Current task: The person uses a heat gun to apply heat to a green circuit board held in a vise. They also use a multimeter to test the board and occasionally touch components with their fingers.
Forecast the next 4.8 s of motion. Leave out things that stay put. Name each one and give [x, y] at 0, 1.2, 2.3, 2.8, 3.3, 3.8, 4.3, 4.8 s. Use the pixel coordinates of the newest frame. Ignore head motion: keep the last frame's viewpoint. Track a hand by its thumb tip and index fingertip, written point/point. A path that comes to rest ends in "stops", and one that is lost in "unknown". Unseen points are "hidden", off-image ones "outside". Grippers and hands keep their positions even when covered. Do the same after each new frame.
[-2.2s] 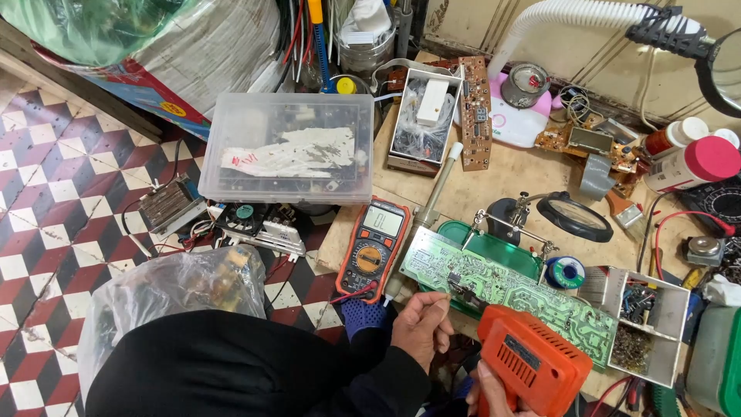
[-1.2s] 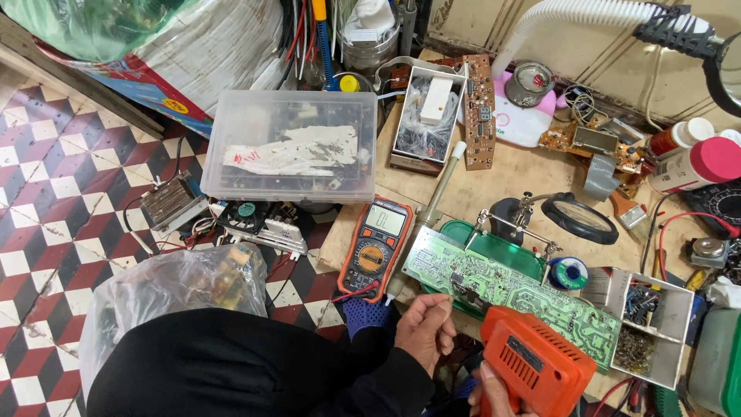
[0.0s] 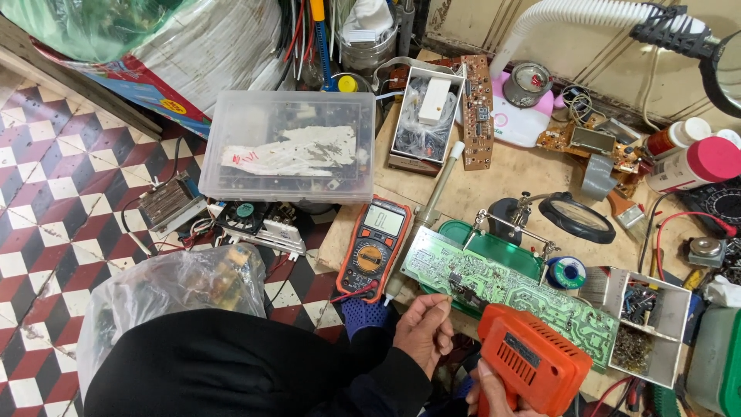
orange soldering gun: [531, 358] [535, 358] [537, 361] [535, 362] [539, 361] [549, 365] [553, 369] [558, 372]
left hand: [447, 305]/[448, 300] [443, 306]/[448, 294] [449, 295]/[449, 292] [445, 295]/[444, 290] [443, 297]/[444, 292] [445, 300]/[445, 290] [449, 292]/[444, 289] [451, 292]/[450, 283]
right hand: [485, 357]/[500, 349] [499, 359]/[504, 355] [497, 361]/[510, 353] [491, 363]/[508, 353] [492, 363]/[511, 352] [497, 365]/[519, 351] [502, 367]/[527, 350] [504, 369]/[534, 351]

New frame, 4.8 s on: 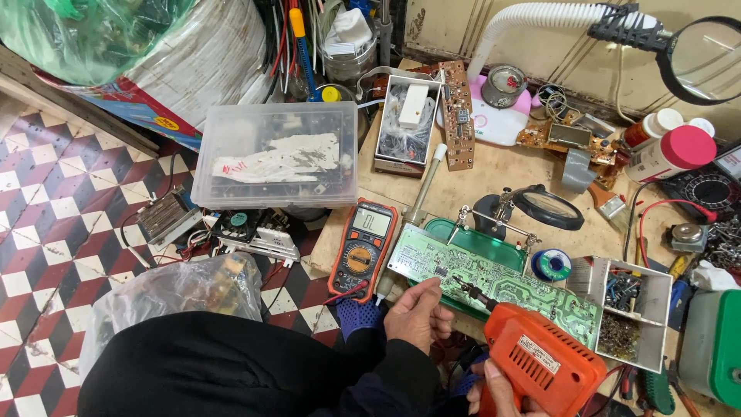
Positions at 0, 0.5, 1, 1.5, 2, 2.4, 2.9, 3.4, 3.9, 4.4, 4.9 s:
orange soldering gun: [543, 359] [542, 359] [537, 356] [540, 357] [534, 357] [529, 357] [523, 353] stops
left hand: [439, 288]/[439, 279] [443, 286]/[442, 278] [434, 294]/[438, 288] [432, 296]/[438, 292] [431, 289]/[437, 296] [435, 294]/[437, 303] stops
right hand: [491, 359]/[521, 340] [491, 358]/[523, 337] [480, 359]/[516, 334] [482, 357]/[521, 331] [485, 357]/[483, 360] [481, 358]/[481, 359] [476, 357]/[481, 354] [474, 355]/[478, 355] [474, 357]/[477, 359] [473, 357]/[477, 357] [474, 358]/[484, 349]

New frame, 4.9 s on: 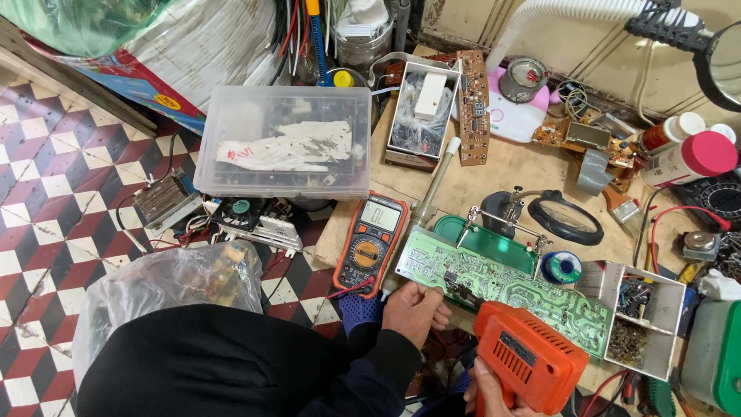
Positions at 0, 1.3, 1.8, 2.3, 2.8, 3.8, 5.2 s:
orange soldering gun: [529, 354] [529, 355] [554, 369] [558, 373] [552, 372] [534, 368] [561, 379]
left hand: [438, 293]/[439, 303] [441, 292]/[435, 300] [440, 292]/[436, 304] [443, 300]/[438, 301] [443, 300]/[443, 294] [444, 300]/[440, 308] [455, 307]/[451, 310]
right hand: [481, 358]/[491, 349] [481, 357]/[481, 359] [492, 364]/[479, 372] [499, 364]/[527, 344] [499, 367]/[491, 367] [483, 363]/[543, 338] [501, 370]/[557, 345]

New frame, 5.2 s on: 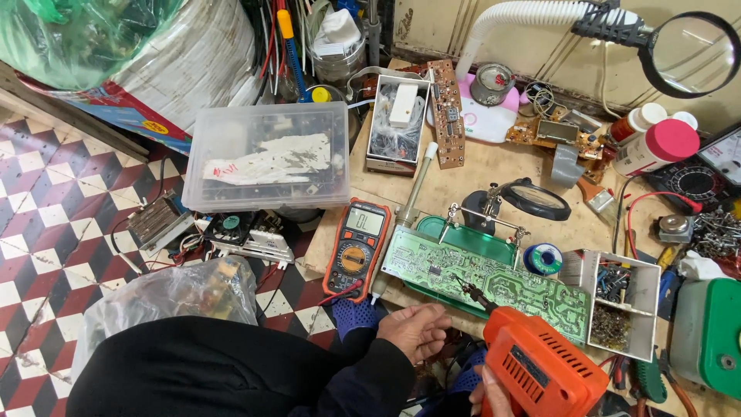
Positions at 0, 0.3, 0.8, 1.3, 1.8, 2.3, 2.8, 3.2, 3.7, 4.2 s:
orange soldering gun: [542, 364] [543, 364] [543, 363] [539, 363] [544, 365] [543, 360] [538, 360] [537, 360] [532, 359] [525, 362]
left hand: [442, 304]/[438, 308] [430, 317]/[430, 319] [421, 330]/[422, 331] [390, 302]/[402, 287] [413, 296]/[437, 294] [429, 320]/[445, 311] [415, 291]/[421, 292] [443, 297]/[432, 301] [432, 296]/[435, 296] [435, 297]/[439, 302]
right hand: [485, 359]/[537, 331] [487, 361]/[475, 365] [485, 360]/[533, 328] [484, 363]/[519, 328] [484, 364]/[520, 326] [485, 358]/[519, 317] [482, 359]/[515, 323] [484, 360]/[521, 324] stops

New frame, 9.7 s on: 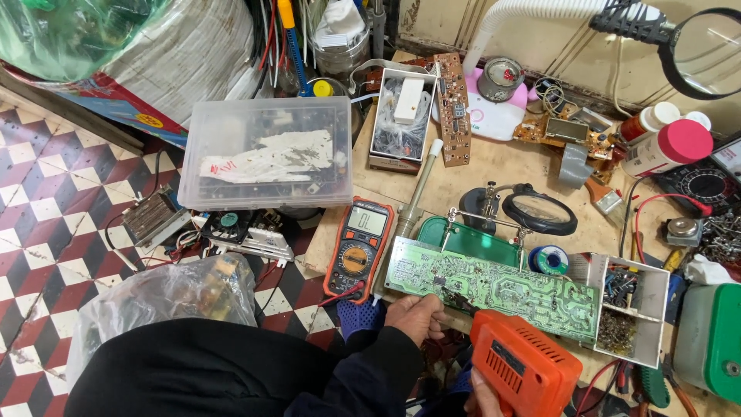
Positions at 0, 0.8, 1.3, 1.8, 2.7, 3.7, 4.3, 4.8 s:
orange soldering gun: [523, 364] [524, 364] [525, 363] [533, 367] [692, 398] [661, 402] [548, 368] [542, 362]
left hand: [440, 305]/[438, 311] [441, 304]/[435, 310] [440, 305]/[437, 312] [441, 304]/[434, 311] [427, 297]/[424, 305] [447, 302]/[454, 313] [438, 304]/[434, 304] [439, 317]/[437, 320]
right hand: [473, 364]/[519, 332] [474, 363]/[521, 332] [474, 362]/[521, 330] [477, 370]/[519, 339] [637, 394]/[610, 408] [593, 392]/[619, 374] [494, 368]/[527, 346] [494, 361]/[491, 362]

